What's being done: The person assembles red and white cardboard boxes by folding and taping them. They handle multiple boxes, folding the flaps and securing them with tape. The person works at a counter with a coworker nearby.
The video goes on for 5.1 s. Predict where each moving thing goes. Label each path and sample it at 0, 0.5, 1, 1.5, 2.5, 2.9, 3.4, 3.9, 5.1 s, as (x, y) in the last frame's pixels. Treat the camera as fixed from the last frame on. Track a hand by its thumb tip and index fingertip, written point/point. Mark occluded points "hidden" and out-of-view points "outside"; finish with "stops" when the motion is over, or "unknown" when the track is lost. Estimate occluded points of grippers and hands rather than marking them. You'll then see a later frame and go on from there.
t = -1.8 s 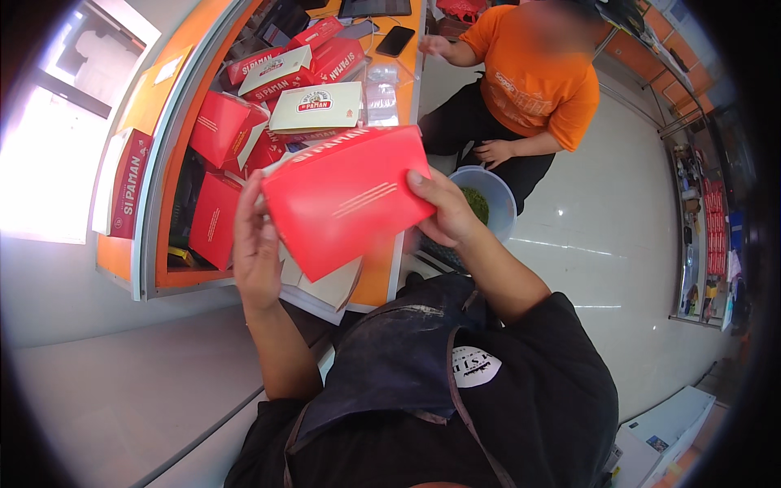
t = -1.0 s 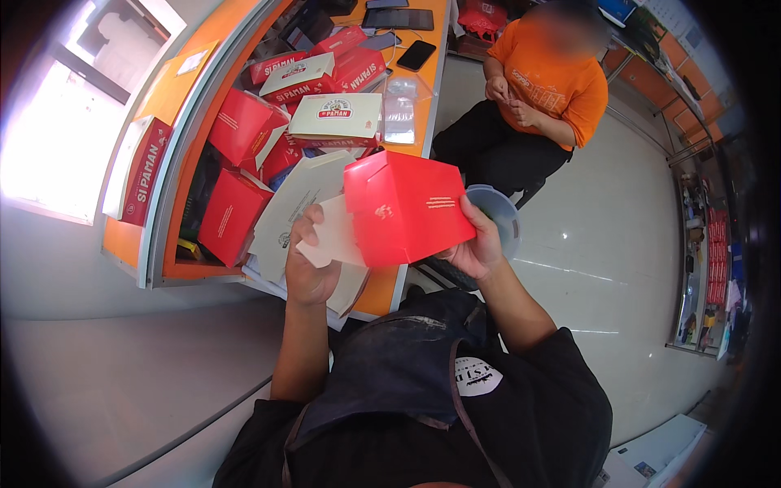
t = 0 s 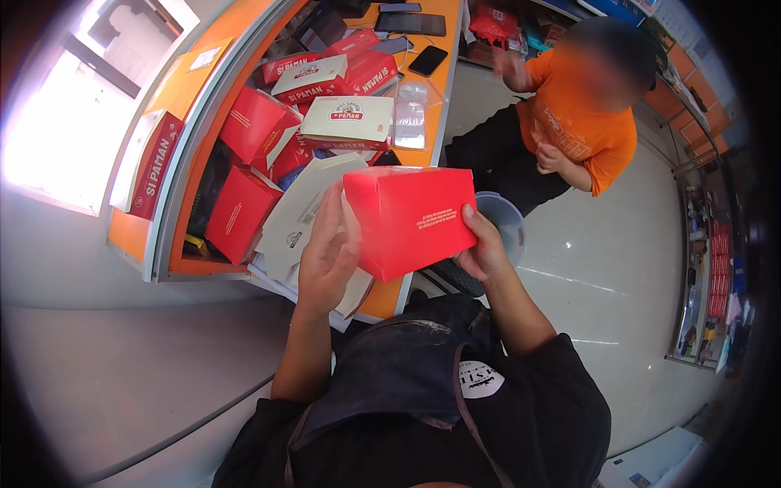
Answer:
red and white cardboard box: (409, 220) (406, 223) (400, 217) (384, 87) (326, 98) stops
red and white cardboard box: (299, 226) (299, 226) (299, 226) (299, 226) (325, 226) (320, 230) (354, 224) (320, 254) (328, 237)
left hand: (356, 242)/(342, 190) (368, 257)/(336, 188) (354, 243)/(331, 193) (366, 246)/(362, 228) (369, 283)/(352, 292) (369, 293)/(364, 291) (364, 305)/(375, 284) (368, 312)/(379, 303) (366, 285)/(366, 267)
right hand: (470, 204)/(439, 199) (469, 207)/(446, 193) (452, 222)/(442, 187) (416, 104)/(424, 100) (382, 258)/(376, 218) (371, 261)/(363, 211) (464, 178)/(438, 185) (397, 272)/(387, 231) (384, 290)/(383, 286)

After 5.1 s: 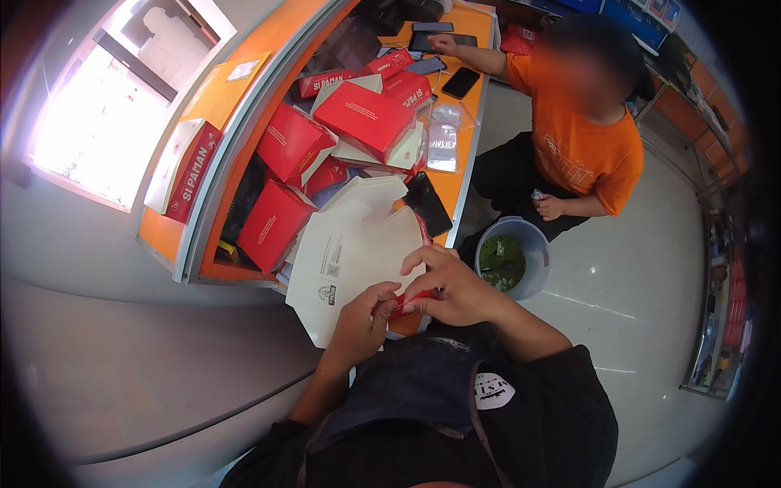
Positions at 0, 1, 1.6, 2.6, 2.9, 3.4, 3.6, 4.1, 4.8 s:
red and white cardboard box: (364, 256) (366, 253) (367, 249) (346, 271) (346, 291) (353, 299) (354, 302) (353, 297) (335, 265)
left hand: (393, 302)/(394, 285) (361, 315)/(347, 306) (358, 311)/(353, 308) (354, 321)/(312, 295) (342, 320)/(299, 308) (343, 329)/(302, 318) (344, 331)/(303, 320) (347, 327)/(305, 314) (359, 314)/(307, 288)
right hand: (410, 308)/(409, 304) (406, 297)/(400, 288) (374, 310)/(367, 305) (356, 241)/(340, 231) (370, 45)/(369, 31) (354, 50)/(348, 32) (360, 52)/(358, 30) (365, 64)/(366, 60) (377, 252)/(350, 230)

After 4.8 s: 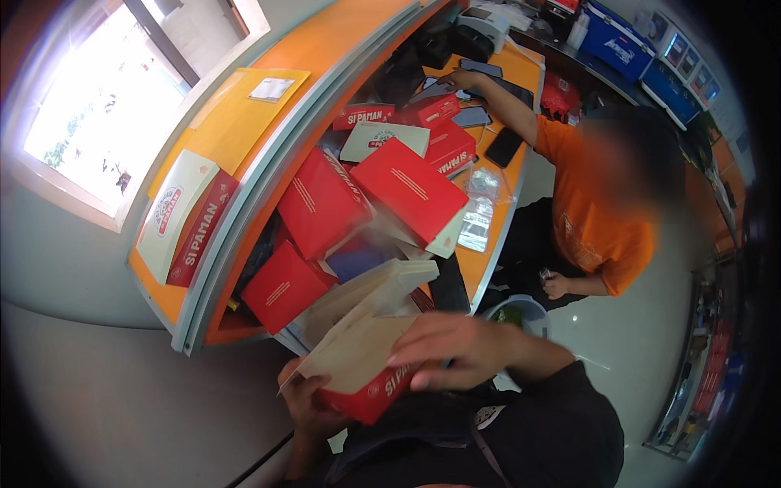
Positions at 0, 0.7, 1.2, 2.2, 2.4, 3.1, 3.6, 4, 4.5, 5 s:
red and white cardboard box: (360, 366) (396, 390) (385, 392) (402, 427) (398, 422) (391, 444) (408, 460) (418, 428) (445, 383) (449, 395)
left hand: (372, 399)/(323, 376) (395, 431)/(337, 392) (378, 433)/(277, 395) (351, 480)/(303, 413) (352, 471)/(313, 411) (332, 479)/(332, 430) outside/(347, 469) (363, 476)/(363, 436) (397, 415)/(403, 369) (366, 396)/(391, 358)
right hand: (417, 382)/(392, 357) (413, 398)/(411, 391) (465, 372)/(461, 344) (474, 440)/(436, 401) (474, 428)/(445, 396) (481, 432)/(465, 393) (522, 152)/(520, 124) (508, 370)/(471, 363) (516, 389)/(494, 358) (508, 372)/(488, 353)

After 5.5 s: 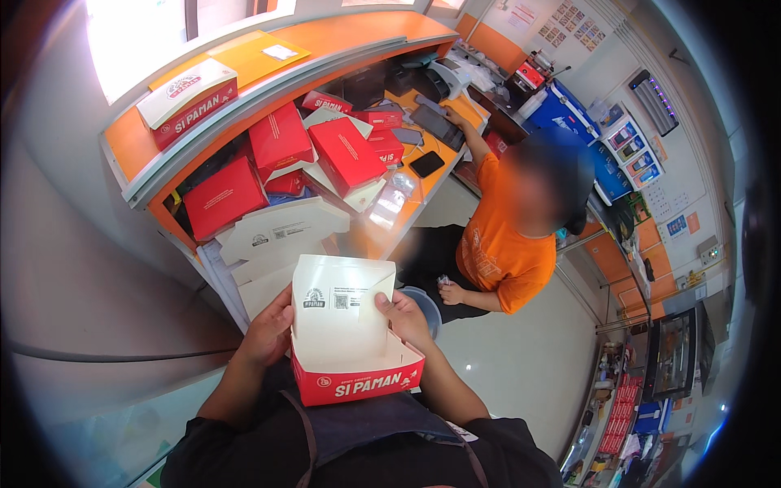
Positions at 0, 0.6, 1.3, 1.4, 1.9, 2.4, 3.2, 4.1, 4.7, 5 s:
red and white cardboard box: (350, 335) (332, 367) (317, 301) (305, 298) (303, 265) (286, 267) (294, 268) (365, 307) stops
left hand: (293, 310)/(307, 285) (296, 336)/(308, 297) (276, 302)/(311, 280) (278, 290)/(306, 274) (246, 251)/(288, 235) (251, 248)/(295, 233) (260, 253)/(309, 239) (305, 300)/(313, 271) (305, 305)/(294, 287) (318, 316)/(311, 271)
right hand: (378, 296)/(364, 293) (366, 331)/(371, 296) (357, 331)/(368, 295) (354, 329)/(369, 290) (345, 330)/(358, 306) (326, 323)/(329, 303) (339, 332)/(327, 313) (420, 315)/(398, 296) stops

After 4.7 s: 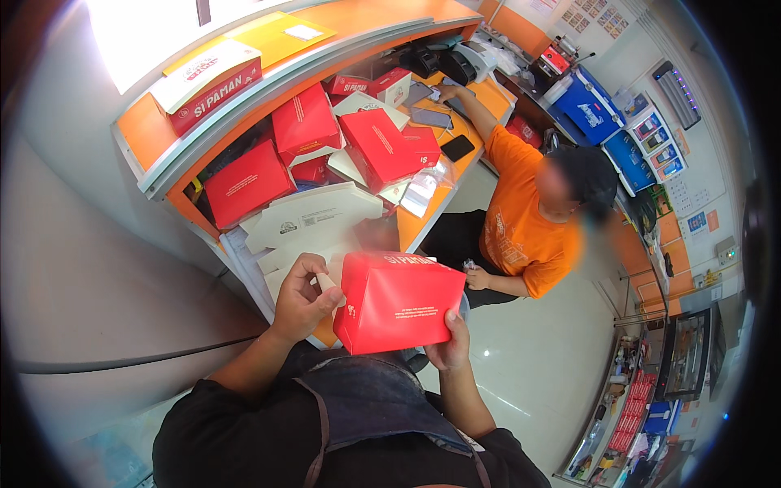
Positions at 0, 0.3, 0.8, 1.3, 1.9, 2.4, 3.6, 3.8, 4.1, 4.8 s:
red and white cardboard box: (397, 301) (396, 301) (376, 282) (356, 277) (238, 188) (239, 186) (259, 191) (261, 166) stops
red and white cardboard box: (305, 234) (305, 234) (305, 234) (305, 234) (305, 234) (305, 234) (305, 234) (305, 234) (305, 234) (316, 248)
left hand: (337, 296)/(325, 277) (351, 308)/(343, 260) (333, 285)/(334, 255) (304, 274)/(313, 257) (208, 212)/(225, 213) (205, 198)/(217, 202) (206, 188)/(230, 192) (206, 190)/(214, 187) (226, 198)/(211, 197) (314, 316)/(309, 311)
right hand: (453, 309)/(428, 290) (449, 306)/(430, 289) (433, 307)/(434, 274) (416, 291)/(409, 267) (400, 287)/(378, 266) (397, 292)/(381, 280) (284, 218)/(285, 168) (270, 201)/(278, 161) (280, 226)/(277, 190) (355, 267)/(359, 254)

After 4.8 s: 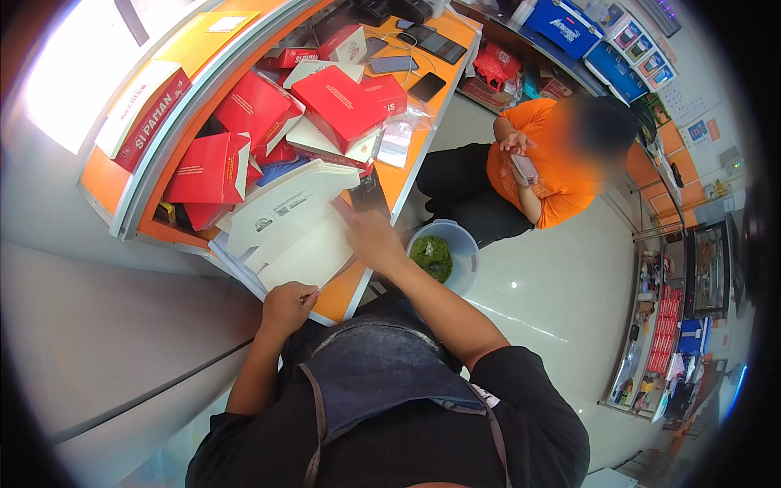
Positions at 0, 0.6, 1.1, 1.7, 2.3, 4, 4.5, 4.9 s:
red and white cardboard box: (297, 229) (294, 229) (294, 228) (351, 194) (311, 254) (313, 240) (315, 232) (317, 223)
left hand: (317, 296)/(312, 291) (299, 287)/(302, 278) (316, 301)/(314, 288) (290, 308)/(260, 292) (327, 322)/(334, 316) (341, 284)/(347, 278) (337, 280)/(347, 273) (333, 279)/(340, 264)
right hand: (349, 234)/(350, 220) (336, 243)/(343, 215) (328, 257)/(329, 220) (435, 213)/(428, 201) (347, 302)/(349, 267) (360, 294)/(364, 287) (361, 287)/(361, 279) (352, 285)/(350, 268)

